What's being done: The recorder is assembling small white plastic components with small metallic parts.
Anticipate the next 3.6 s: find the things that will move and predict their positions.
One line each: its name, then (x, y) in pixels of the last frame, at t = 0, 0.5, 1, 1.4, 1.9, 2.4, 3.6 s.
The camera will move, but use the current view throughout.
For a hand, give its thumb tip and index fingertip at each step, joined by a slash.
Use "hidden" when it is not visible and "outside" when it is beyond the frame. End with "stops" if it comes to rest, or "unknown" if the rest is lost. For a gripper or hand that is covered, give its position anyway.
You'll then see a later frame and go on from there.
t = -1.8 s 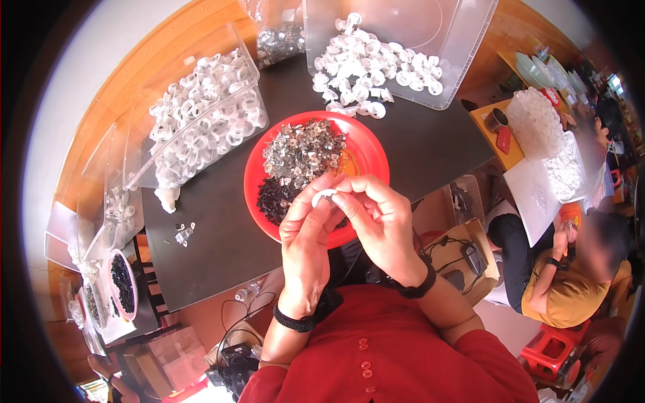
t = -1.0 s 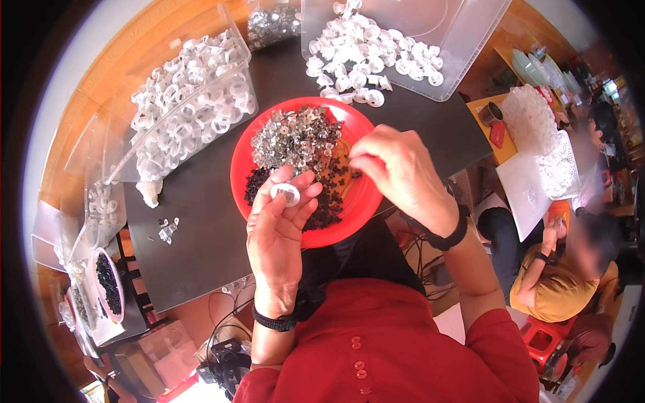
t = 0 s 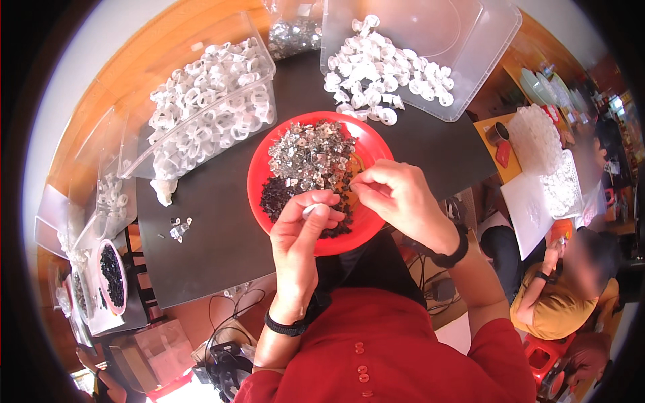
white round plastic cap: (315, 211) (326, 210) (326, 220) (337, 214) (345, 202) (342, 201) (381, 199)
left hand: (322, 207)/(328, 195) (340, 204)/(341, 198) (337, 219)/(341, 219) (331, 210)/(347, 202) (337, 209)/(347, 187) (339, 215)/(341, 189) (345, 208)/(339, 175)
right hand: (362, 190)/(364, 187) (354, 202)/(353, 193) (358, 211)/(362, 206) (361, 210)/(369, 204) (360, 207)/(363, 199) (357, 212)/(358, 201) (380, 190)/(385, 188)

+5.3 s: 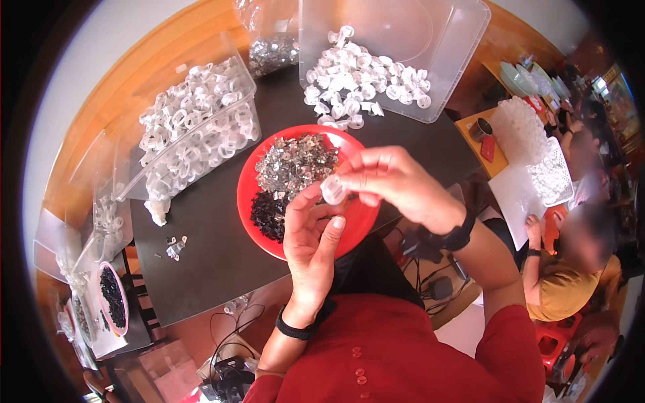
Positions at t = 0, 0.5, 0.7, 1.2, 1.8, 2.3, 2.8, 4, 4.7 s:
white round plastic cap: (334, 188) (308, 205) (294, 208) (294, 212) (300, 214) (307, 210) (310, 216) hidden (326, 202)
small silver metal clip: hidden hidden hidden hidden (334, 167) (321, 195) (330, 202) hidden (329, 200)
left hand: (341, 220)/(319, 188) (284, 207)/(303, 193) (270, 205)/(292, 191) (270, 205)/(294, 193) (287, 204)/(305, 196) (317, 201)/(321, 197) (324, 207)/(324, 204) (315, 203)/(330, 183) (320, 207)/(323, 180)
right hand: (346, 181)/(338, 180) (340, 204)/(337, 206) (373, 166)/(375, 164) (354, 149)/(348, 145) (346, 162)/(348, 158) (329, 192)/(326, 192) (345, 202)/(347, 195) (352, 215)/(342, 211) (344, 199)/(340, 197)

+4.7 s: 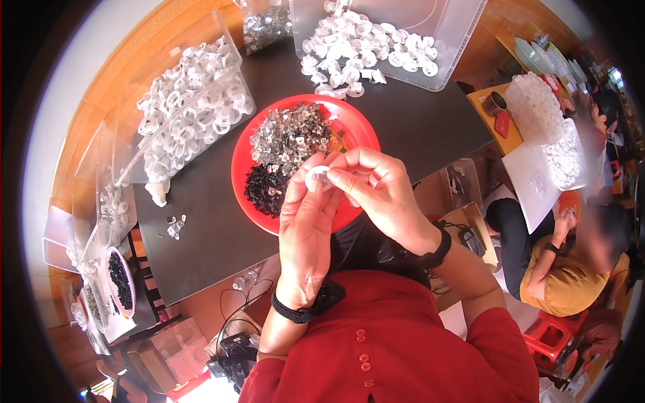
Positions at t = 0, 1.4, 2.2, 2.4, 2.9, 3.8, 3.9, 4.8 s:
white round plastic cap: (319, 177) (292, 189) (301, 198) hidden hidden (316, 188) (311, 190) (335, 179)
left hand: (311, 182)/(316, 154) (291, 185)/(298, 172) (311, 191)/(322, 193) (310, 192)/(319, 202) (301, 191)/(316, 197) (311, 203)/(314, 170) (309, 206)/(310, 175) (319, 203)/(316, 156)
right hand: (337, 174)/(332, 172) (346, 135)/(348, 130) (333, 189)/(336, 181) (335, 194)/(333, 187) (334, 189)/(332, 179) (331, 199)/(338, 190) (328, 203)/(334, 192) (346, 182)/(346, 173)

